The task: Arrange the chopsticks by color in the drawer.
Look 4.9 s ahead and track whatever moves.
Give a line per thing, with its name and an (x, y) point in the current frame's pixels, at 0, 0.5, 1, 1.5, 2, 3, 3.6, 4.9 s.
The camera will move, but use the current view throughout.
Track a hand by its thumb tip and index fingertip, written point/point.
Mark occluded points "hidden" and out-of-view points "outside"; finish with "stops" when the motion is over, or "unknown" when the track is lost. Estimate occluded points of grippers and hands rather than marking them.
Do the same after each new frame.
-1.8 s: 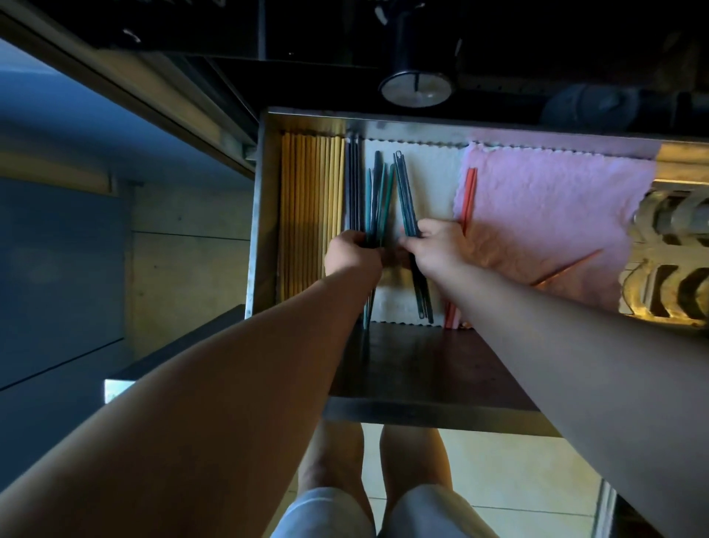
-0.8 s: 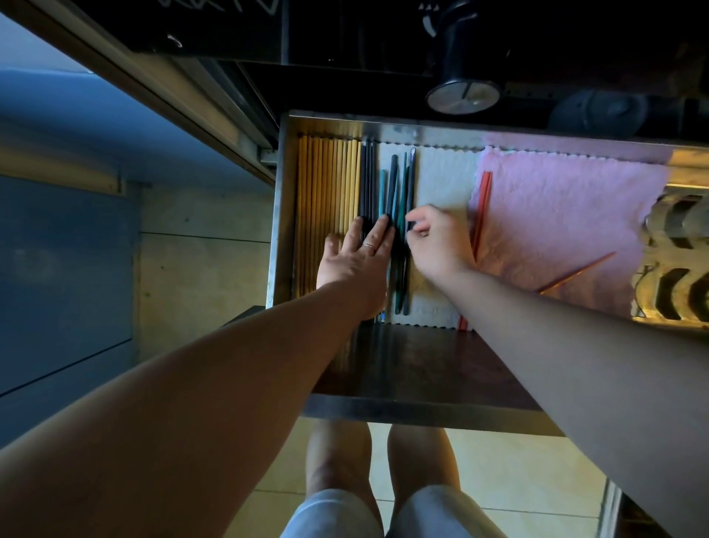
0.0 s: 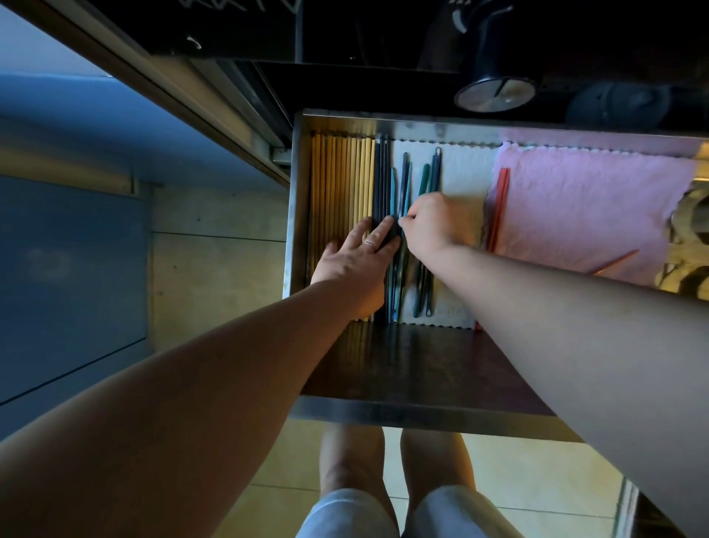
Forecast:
right hand: (405, 213)/(414, 220) (424, 201)/(431, 202) (410, 204)/(411, 212) (402, 217)/(403, 224) (436, 236)/(424, 230) (437, 227)/(449, 220) (445, 227)/(446, 217) (429, 224)/(432, 230)

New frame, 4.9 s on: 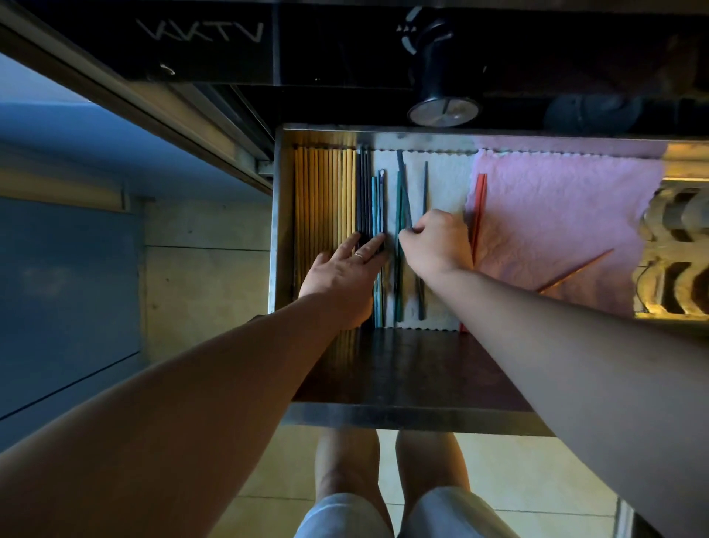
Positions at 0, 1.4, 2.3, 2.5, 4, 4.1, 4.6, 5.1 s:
bunch of dark chopsticks: (410, 235) (402, 243) (397, 245) (395, 245) (395, 237) stops
pair of red chopsticks: (474, 249) (474, 249) (474, 249) (474, 249) (474, 249) (474, 251) (461, 250) (415, 248)
orange chopstick: (557, 281) (557, 281) (557, 281) (557, 281) (557, 281) (566, 292) (567, 265) (454, 244)
left hand: (360, 285)/(393, 237) (363, 288)/(397, 243) (363, 287)/(393, 239) (363, 285)/(391, 237) (470, 277)/(449, 267) (472, 276)/(454, 272) (462, 269)/(454, 267) (415, 270)/(412, 277)
right hand: (409, 230)/(413, 236) (409, 235)/(410, 239) (408, 240)/(407, 225) (408, 237)/(405, 227) (555, 283)/(565, 305) (547, 273)/(552, 292) (547, 260)/(540, 263) (439, 244)/(447, 252)

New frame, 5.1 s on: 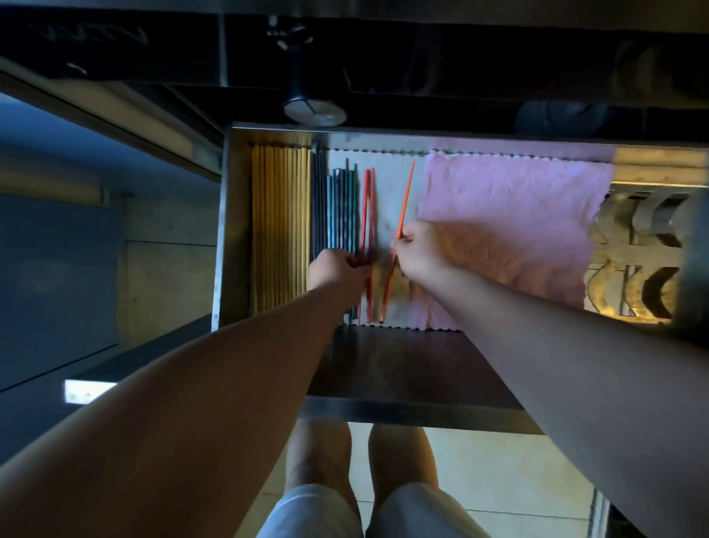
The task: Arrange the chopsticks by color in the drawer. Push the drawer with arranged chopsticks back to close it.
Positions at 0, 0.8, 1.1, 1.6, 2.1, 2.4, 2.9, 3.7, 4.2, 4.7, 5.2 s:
pair of red chopsticks: (367, 246) (360, 243) (361, 244) (359, 244) (349, 243) (351, 244) (358, 243) stops
orange chopstick: (398, 242) (367, 239) (365, 239) (362, 236) (361, 234) (382, 224) (410, 218) (372, 242) stops
left hand: (368, 268)/(364, 275) (345, 268)/(344, 273) (346, 272)/(344, 275) (344, 278)/(349, 273) (335, 278)/(345, 264) (336, 268)/(348, 241) (349, 267)/(372, 220) (347, 274)/(372, 227) (335, 284)/(359, 230) (340, 325)/(340, 292) (402, 436)/(392, 386)
right hand: (394, 242)/(398, 251) (367, 236)/(372, 243) (364, 231)/(374, 228) (374, 223)/(371, 216) (364, 226)/(370, 228) (379, 216)/(391, 225) (414, 209)/(415, 214) (373, 237)/(374, 243) (379, 246)/(366, 250) (389, 271)/(386, 273) (512, 400)/(497, 400)

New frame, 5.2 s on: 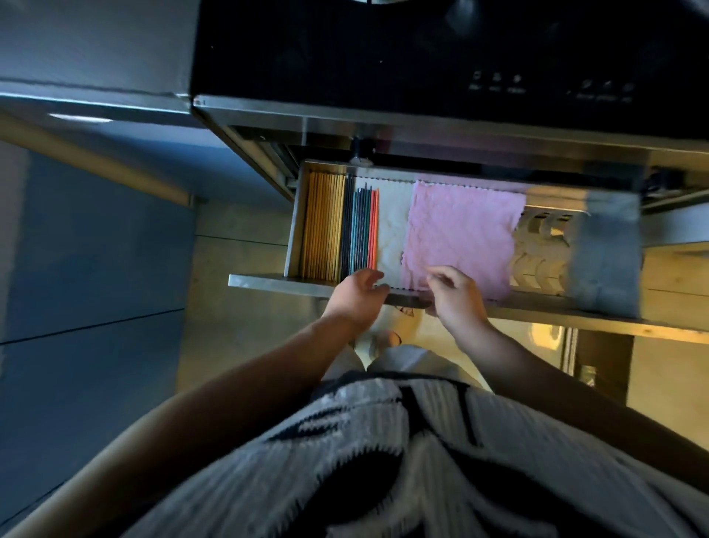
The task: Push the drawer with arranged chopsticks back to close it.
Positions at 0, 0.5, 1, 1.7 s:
stainless steel drawer: (460, 249) (460, 249) (462, 231) (479, 191)
left hand: (385, 285)/(383, 276) (391, 302)/(395, 306) (392, 284)/(396, 278) (408, 193)/(399, 177)
right hand: (428, 273)/(422, 272) (465, 324)/(456, 324) (468, 294)/(462, 288) (486, 203)/(478, 191)

